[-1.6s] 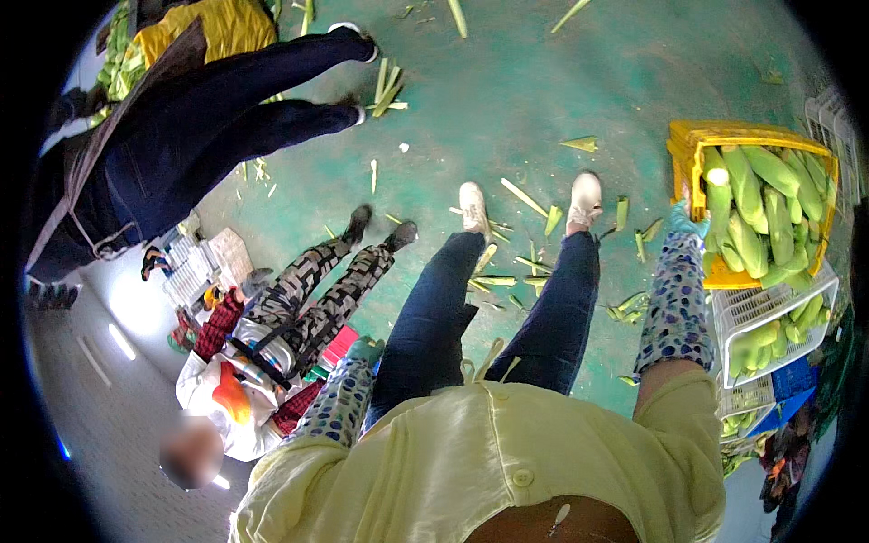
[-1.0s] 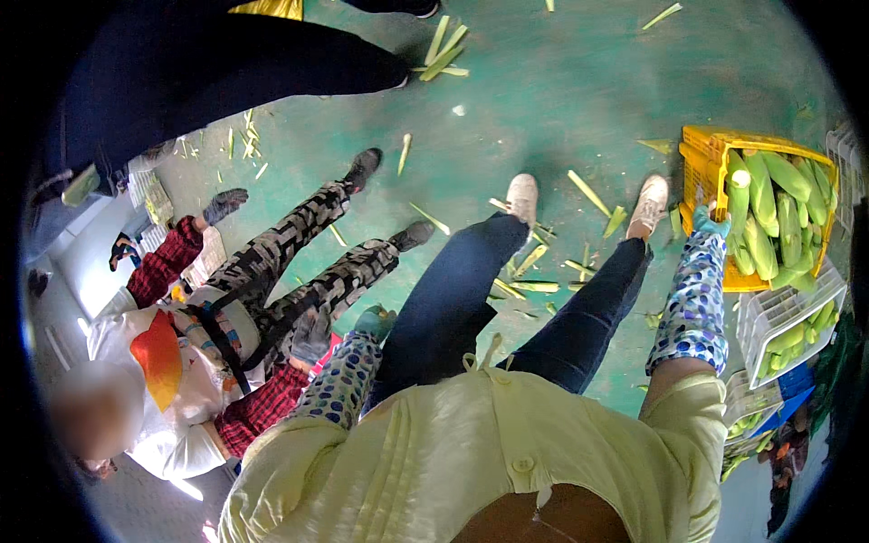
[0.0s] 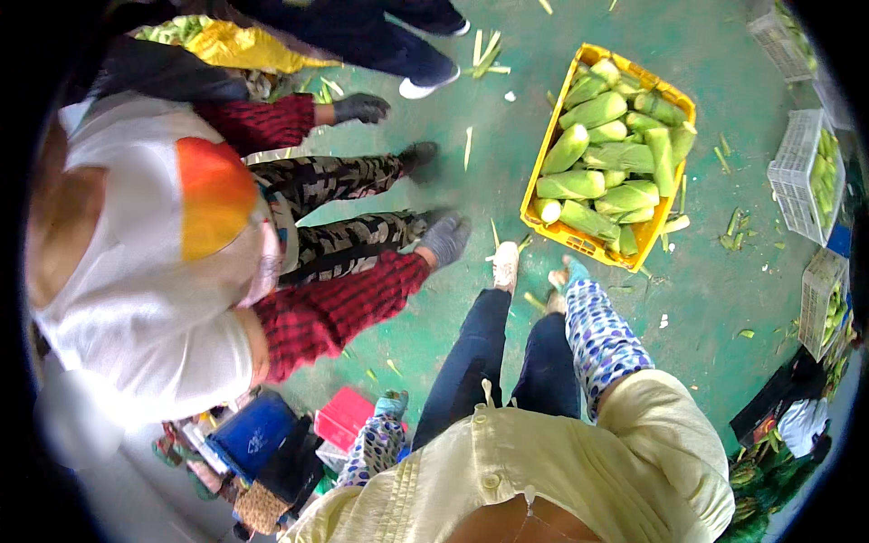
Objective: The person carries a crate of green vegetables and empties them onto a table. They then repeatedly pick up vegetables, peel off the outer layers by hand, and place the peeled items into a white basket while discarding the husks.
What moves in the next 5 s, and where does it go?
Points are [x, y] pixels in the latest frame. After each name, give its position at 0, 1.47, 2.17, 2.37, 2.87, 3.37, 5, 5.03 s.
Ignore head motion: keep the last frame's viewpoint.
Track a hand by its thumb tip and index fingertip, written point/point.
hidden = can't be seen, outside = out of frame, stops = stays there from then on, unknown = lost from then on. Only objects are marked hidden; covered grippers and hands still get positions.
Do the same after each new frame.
yellow plastic crate: [610, 156] [610, 156] [610, 156] [610, 156] [610, 156] [523, 155] [497, 175] [493, 182]
right hand: [564, 255]/[560, 260] [680, 363]/[675, 370] [727, 178]/[723, 171] [704, 139]/[699, 133] [592, 25]/[590, 28] [525, 67]/[514, 70] [508, 51]/[504, 50] [503, 55]/[499, 54]

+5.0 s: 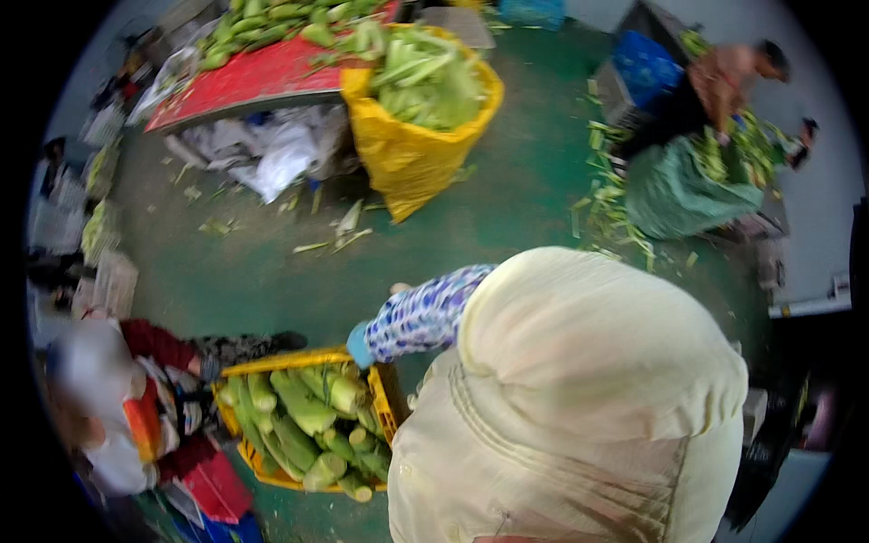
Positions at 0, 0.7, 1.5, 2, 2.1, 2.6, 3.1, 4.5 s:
yellow plastic crate: [310, 422] [319, 437] [314, 451] [292, 432] [291, 428] [282, 454] [283, 367] [266, 284]
left hand: [406, 463]/[405, 462] [403, 488]/[401, 486] [388, 503]/[390, 497] [323, 510]/[298, 511] [313, 502]/[287, 502] [297, 492]/[271, 491] [219, 384]/[195, 371] [280, 401]/[260, 398]
right hand: [370, 365]/[376, 357] [365, 371]/[378, 358] [368, 356]/[379, 345] [380, 331]/[387, 316] [382, 352]/[392, 321] [378, 515]/[382, 493] [378, 444]/[406, 414] [292, 121]/[307, 109]

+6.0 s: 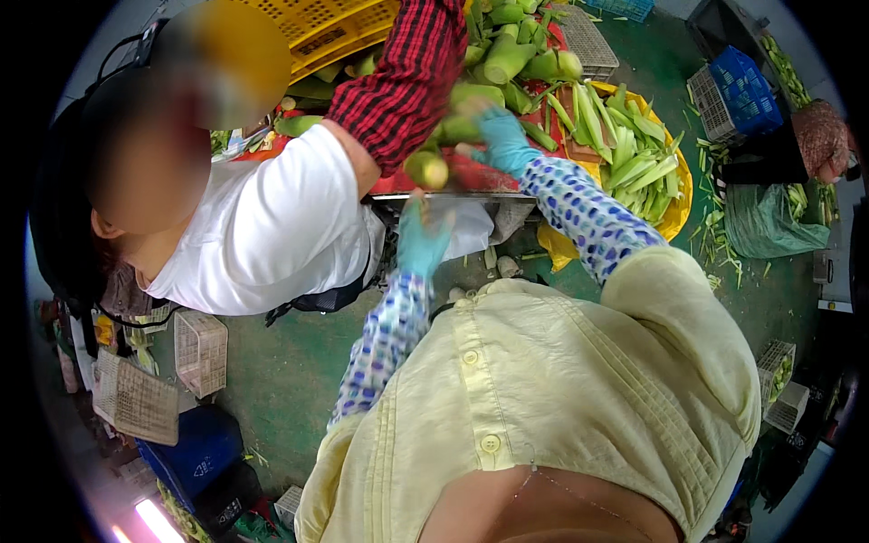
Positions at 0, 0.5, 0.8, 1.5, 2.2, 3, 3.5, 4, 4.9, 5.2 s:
ear of corn: hidden hidden hidden hidden hidden hidden [256, 140] [256, 140] [280, 130] [218, 150]
left hand: [450, 215]/[422, 195] [453, 147]/[410, 141] [448, 148]/[404, 142] [436, 205]/[401, 189] [445, 374]/[432, 385] [374, 368]/[363, 370] [370, 399]/[362, 402] [371, 374]/[366, 379] [230, 276]/[232, 280] [189, 209]/[197, 209]
right hand: [467, 142]/[468, 104] [518, 71]/[532, 54] [512, 81]/[527, 57] [486, 68]/[487, 46] [369, 119]/[350, 93] [383, 219]/[381, 195] [362, 277]/[366, 259] [365, 269]/[368, 257] [277, 128]/[281, 135] [226, 137]/[230, 147]

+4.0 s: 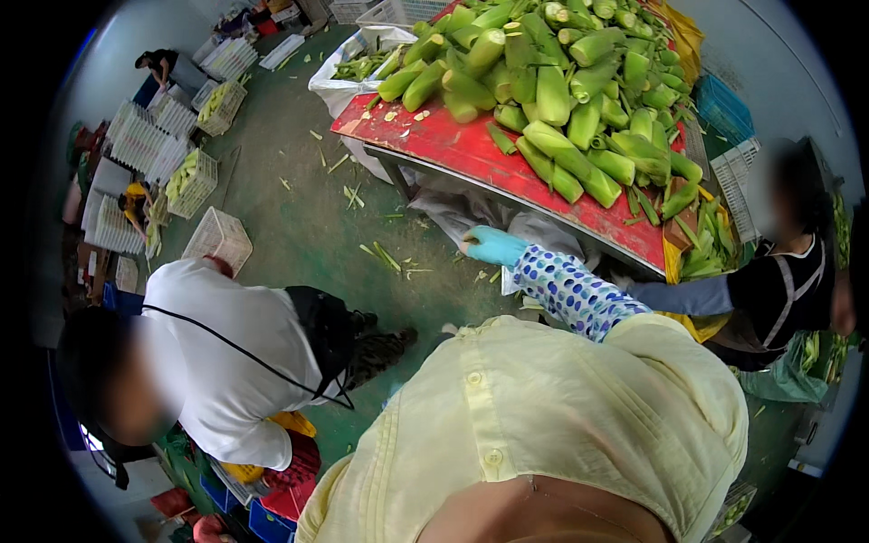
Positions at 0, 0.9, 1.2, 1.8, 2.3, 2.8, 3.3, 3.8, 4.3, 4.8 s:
ear of corn: [401, 81] [420, 88] [357, 72] [267, 69] [285, 62] [329, 41] [360, 28] [353, 37] [356, 43] [362, 45]
left hand: [394, 350]/[385, 353] [296, 195]/[296, 199] [292, 111]/[299, 115] [282, 64]/[293, 68] [299, 53]/[310, 64] [345, 36]/[343, 52] [366, 22]/[371, 39] [340, 34]/[352, 45] [340, 42]/[356, 49] [358, 42]/[369, 58]
right hand: [463, 250]/[465, 241] [416, 85]/[415, 93] [371, 65]/[366, 76] [268, 71]/[276, 65] [284, 71]/[292, 70] [335, 51]/[342, 54] [354, 30]/[367, 43] [347, 48]/[352, 53] [351, 54]/[355, 57] [336, 50]/[336, 53]

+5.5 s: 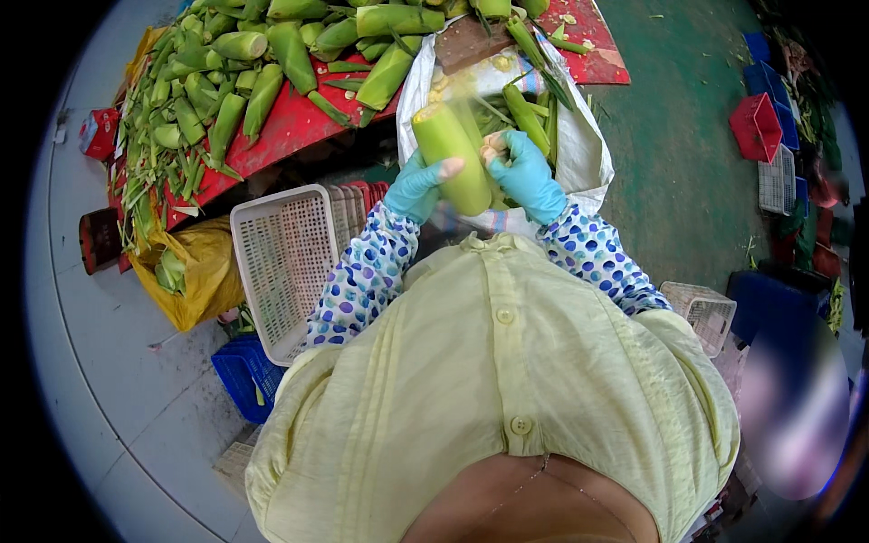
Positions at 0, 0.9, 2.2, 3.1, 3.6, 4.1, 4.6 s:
ear of corn: [452, 159] [454, 167] [387, 179] [323, 214] stops
ear of corn: [388, 72] [388, 72] [388, 72] [342, 91] [308, 106] [414, 134] [419, 117]
left hand: [454, 159]/[458, 133] [471, 175]/[470, 146] [379, 180]/[399, 158] [301, 225]/[303, 228] [309, 89]/[345, 77] [388, 102]/[432, 104] [398, 112]/[431, 99]
right hand: [484, 155]/[487, 137] [475, 163]/[473, 147] [534, 120]/[536, 107] [366, 107]/[339, 72] [323, 133]/[314, 88] [485, 54]/[483, 64] [444, 141]/[451, 106]

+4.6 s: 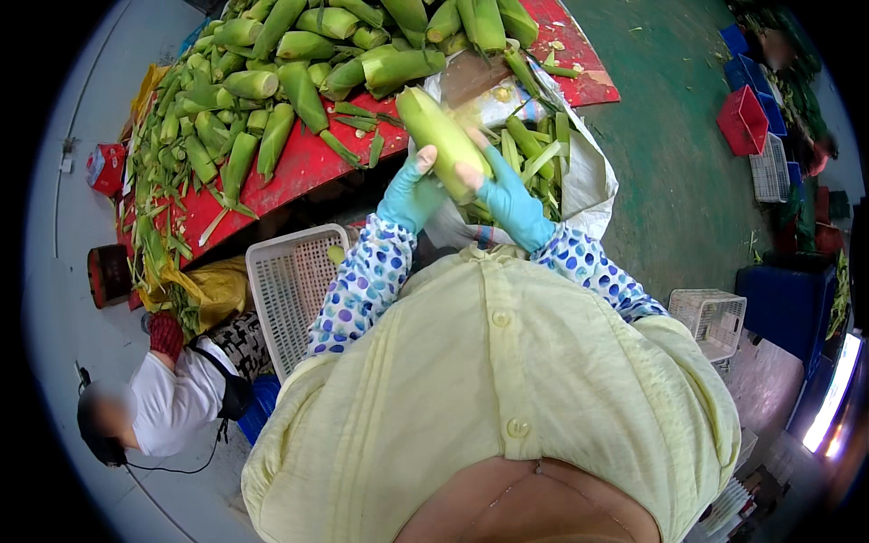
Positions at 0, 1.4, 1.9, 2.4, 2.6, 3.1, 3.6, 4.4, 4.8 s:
ear of corn: [443, 144] [488, 163] [483, 161] [422, 138] [450, 142] [442, 179] [410, 155] [401, 139] [403, 148]
ear of corn: [483, 23] [483, 23] [483, 23] [483, 23] [483, 23] [483, 23] [483, 14] [362, 108] [375, 111]
green corn husk: hidden [579, 107] [555, 140] [532, 173] hidden hidden hidden hidden hidden
pale green corn husk: hidden hidden hidden [587, 172] [490, 163] stops
left hand: [421, 141]/[449, 129] [499, 155]/[496, 133] [500, 175]/[488, 132] [437, 148]/[419, 124] [459, 164]/[436, 126] [457, 191]/[447, 162] [431, 164]/[419, 143] [418, 142]/[408, 133] [420, 149]/[411, 137]
right hand: [468, 167]/[469, 135] [606, 106]/[611, 108] [514, 137]/[511, 130] [599, 126]/[586, 118] [518, 134]/[519, 101] [526, 70]/[522, 62] [469, 39]/[488, 26] [393, 96]/[365, 77] [434, 78]/[436, 43]

